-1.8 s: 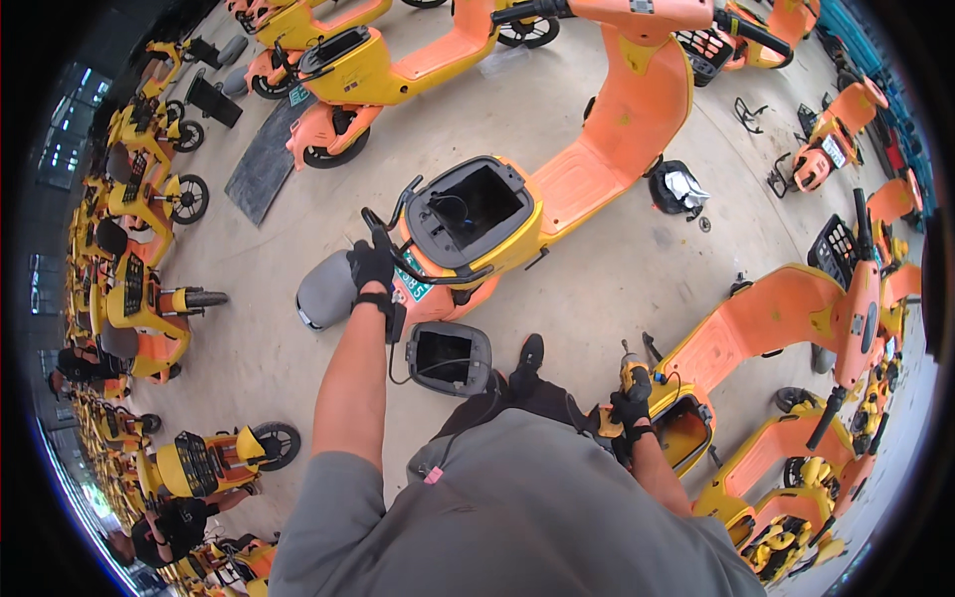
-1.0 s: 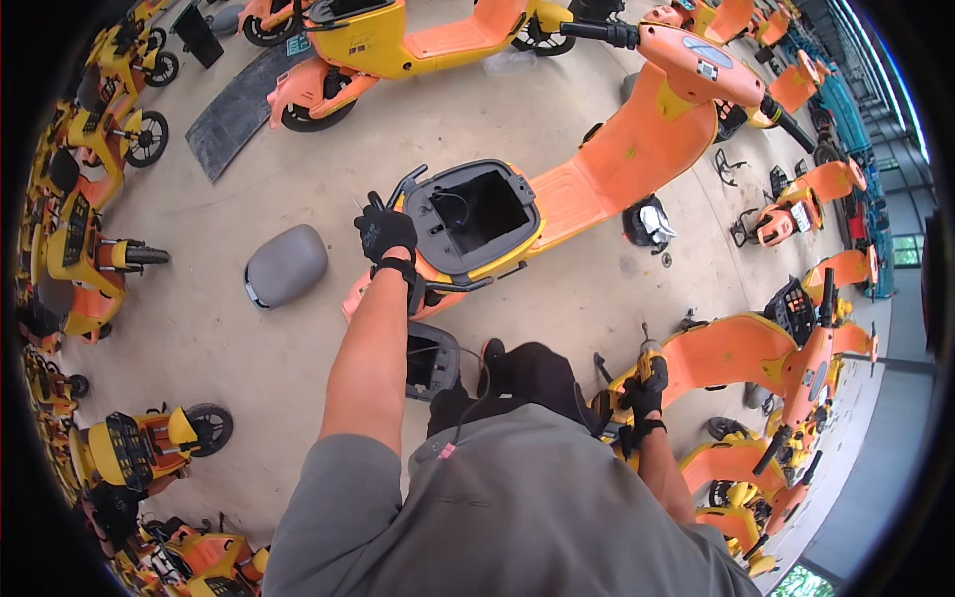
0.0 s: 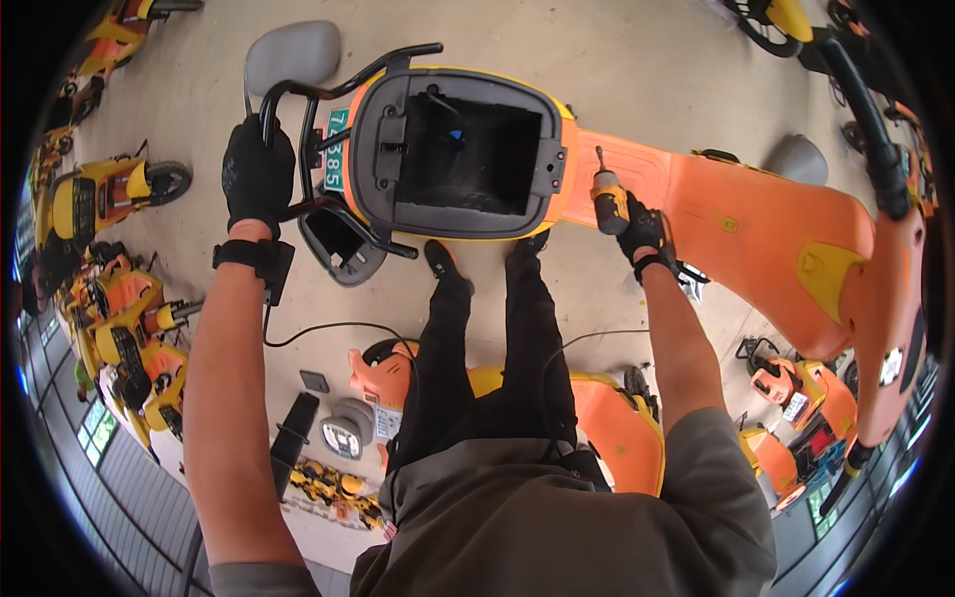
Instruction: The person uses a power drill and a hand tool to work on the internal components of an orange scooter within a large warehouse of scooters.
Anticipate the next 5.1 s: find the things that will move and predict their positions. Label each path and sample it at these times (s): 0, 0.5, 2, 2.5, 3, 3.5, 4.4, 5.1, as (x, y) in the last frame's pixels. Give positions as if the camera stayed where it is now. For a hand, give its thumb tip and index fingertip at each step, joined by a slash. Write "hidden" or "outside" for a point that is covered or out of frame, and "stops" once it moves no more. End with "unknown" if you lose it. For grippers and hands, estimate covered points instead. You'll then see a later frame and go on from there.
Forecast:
yellow and black power drill: (615, 206) (640, 191) (616, 217) (616, 217) hidden hidden hidden hidden
thin metal hand tool: (248, 106) hidden (263, 93) (273, 86) (275, 83) (276, 91) (274, 89) (262, 94)
left hand: (276, 130)/(269, 129) (275, 131)/(267, 123) (296, 123)/(288, 121) (304, 120)/(296, 111) (301, 116)/(293, 109) (306, 127)/(298, 121) (308, 127)/(296, 124) (299, 128)/(287, 129)
right hand: (621, 217)/(624, 194) (607, 187)/(607, 172) (849, 137)/(878, 120) (860, 125)/(886, 125) (861, 119)/(884, 119) (565, 97)/(609, 72) (551, 164)/(575, 153) (394, 220)/(398, 171)

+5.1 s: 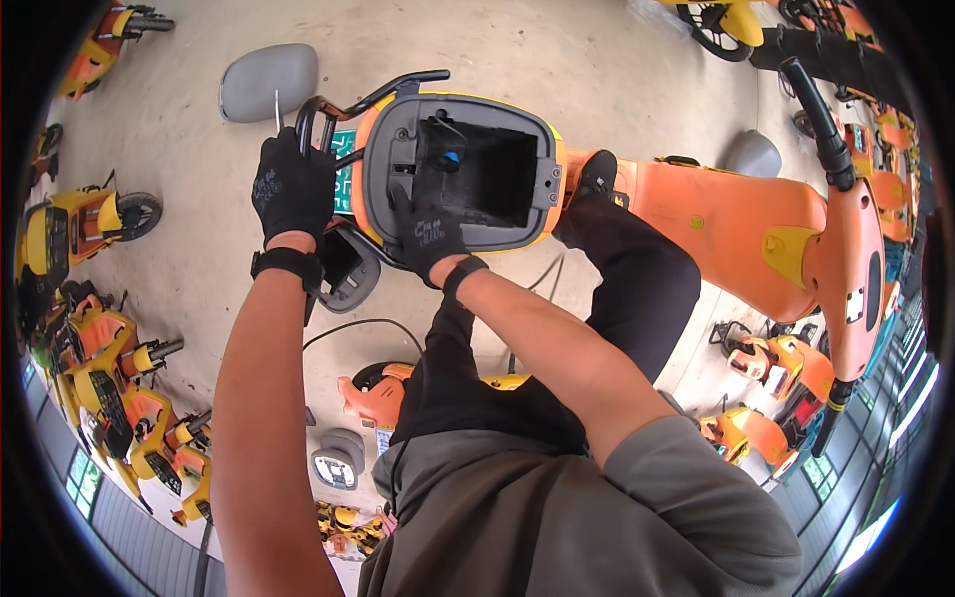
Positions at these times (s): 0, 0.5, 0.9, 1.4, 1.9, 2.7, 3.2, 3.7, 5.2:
black cable with blue connector: (451, 155) (451, 155) (451, 155) (444, 156) (475, 143) (478, 176) (499, 241) (490, 195) (508, 281)
right hand: (398, 240)/(400, 192) (406, 231)/(399, 199) (406, 233)/(403, 217) (437, 182)/(450, 167) (463, 161)/(461, 165) (475, 210)/(469, 190) (470, 194)/(469, 188) (495, 216)/(497, 205) (464, 246)/(457, 223)

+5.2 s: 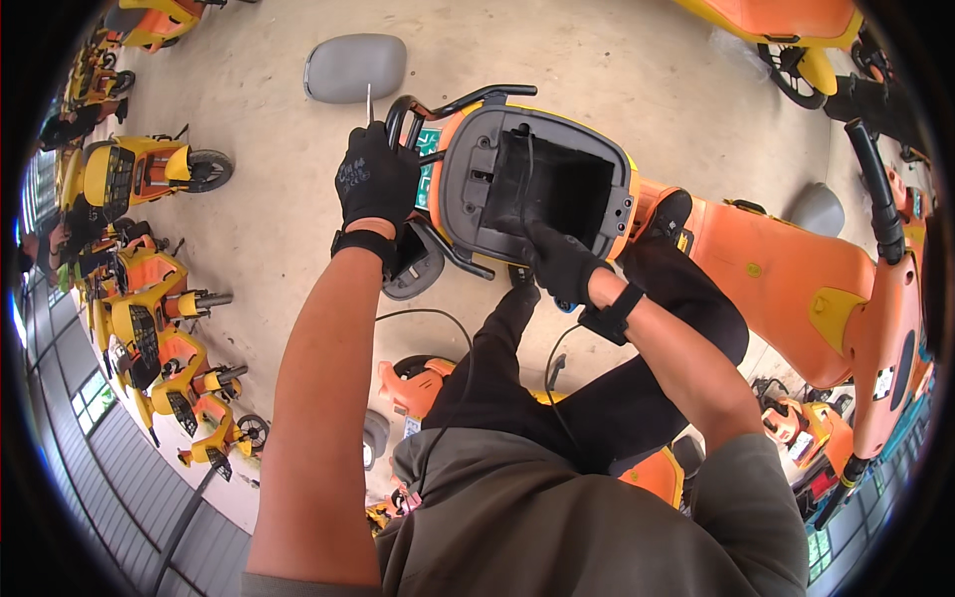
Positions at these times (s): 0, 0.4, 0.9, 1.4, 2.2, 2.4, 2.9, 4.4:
black cable with blue connector: (564, 298) (558, 195) (549, 286) (535, 294) (572, 265) (572, 274) (569, 273) (541, 227)
right hand: (528, 257)/(525, 234) (561, 238)/(555, 207) (545, 266)/(558, 213) (529, 270)/(544, 219) (558, 208)/(584, 170) (549, 213)/(568, 170) (529, 232)/(526, 193) (523, 157)/(516, 147)

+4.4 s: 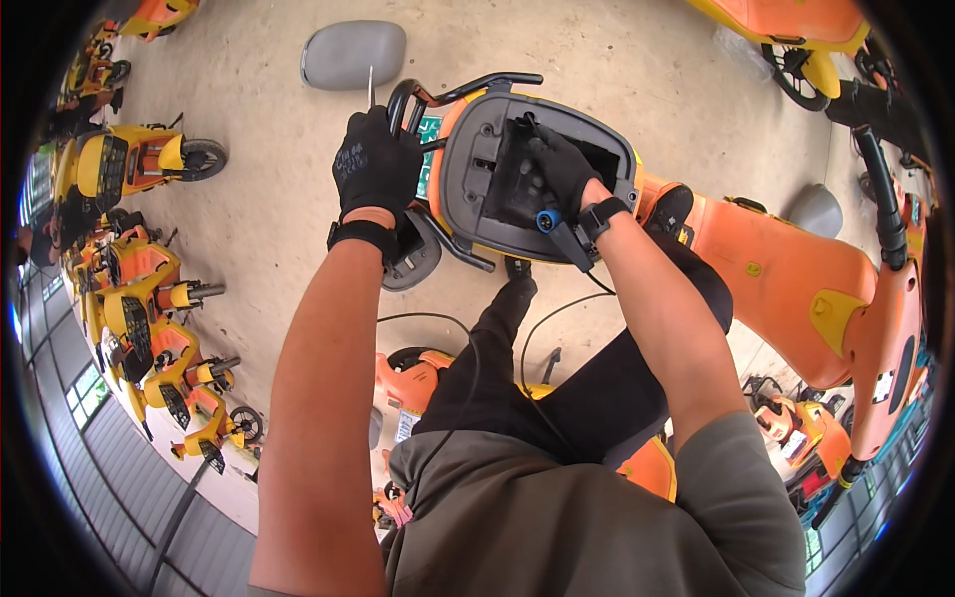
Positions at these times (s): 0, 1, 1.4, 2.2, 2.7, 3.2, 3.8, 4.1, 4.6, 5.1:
black cable with blue connector: (548, 219) (528, 155) (519, 151) (524, 145) (511, 142) (504, 151) (555, 183) stops
right hand: (529, 148)/(521, 138) (532, 172)/(536, 163) (538, 166)/(551, 164) (526, 159)/(535, 162) (526, 146)/(534, 142) (522, 151)/(533, 143) (603, 134)/(608, 123) (614, 166)/(639, 171) (596, 199)/(632, 188) (612, 199)/(642, 186)

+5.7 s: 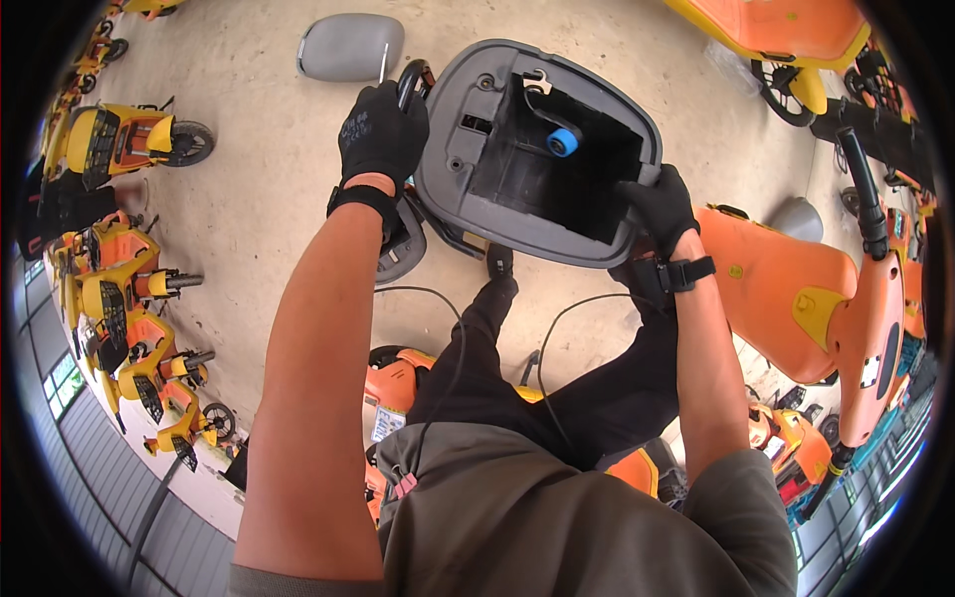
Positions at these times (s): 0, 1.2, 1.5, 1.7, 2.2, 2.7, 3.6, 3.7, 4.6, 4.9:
thin metal hand tool: (384, 61) hidden hidden hidden (398, 78) stops
gray plastic seat storage bucket: (537, 152) (532, 169) (527, 172) stops
black cable with blue connector: (561, 140) (561, 140) (561, 140) (561, 140) (532, 168) (529, 157) (517, 136) (519, 140) (523, 140) (525, 134)
left hand: (418, 100)/(400, 105) (435, 98)/(423, 119) (438, 115)/(423, 129) stops
right hand: (624, 187)/(642, 179) (609, 191)/(627, 175) (604, 193)/(621, 174) (615, 177)/(640, 160) (520, 163)/(522, 162) (523, 151)/(513, 156) (523, 135)/(510, 133) (515, 146)/(506, 144) (503, 158)/(507, 143) (509, 149)/(527, 133)

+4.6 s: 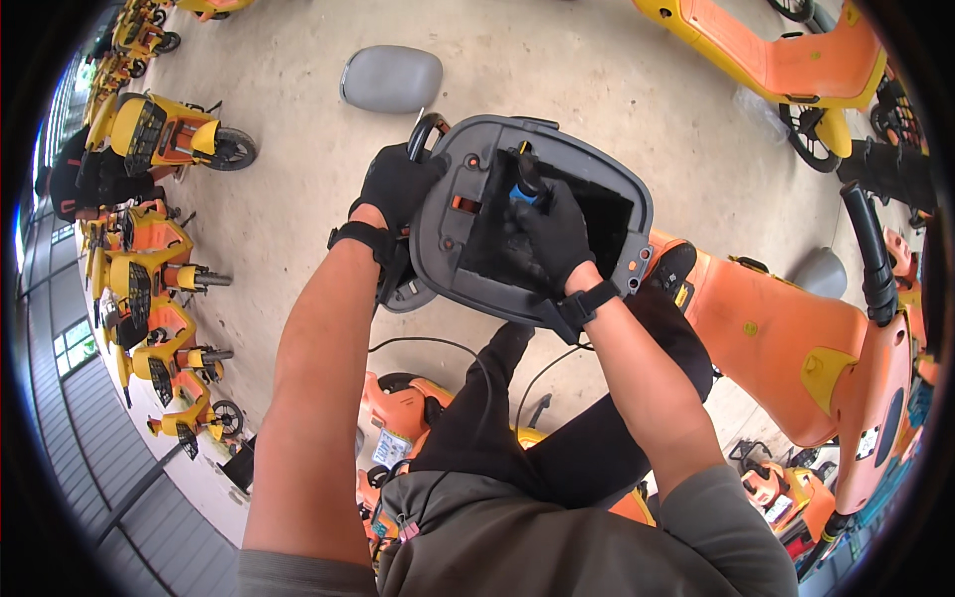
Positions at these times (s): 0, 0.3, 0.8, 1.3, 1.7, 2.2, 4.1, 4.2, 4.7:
black cable with blue connector: (524, 191) (525, 185) (521, 162) (513, 161) (512, 171) (549, 204) (524, 154) stops
right hand: (512, 206)/(517, 191) (517, 197)/(536, 182) (514, 169)/(514, 184) (531, 167)/(513, 171) (531, 168)/(514, 173) (551, 210)/(550, 209) (515, 155)/(502, 180) (515, 154)/(500, 179) (512, 166)/(503, 177)

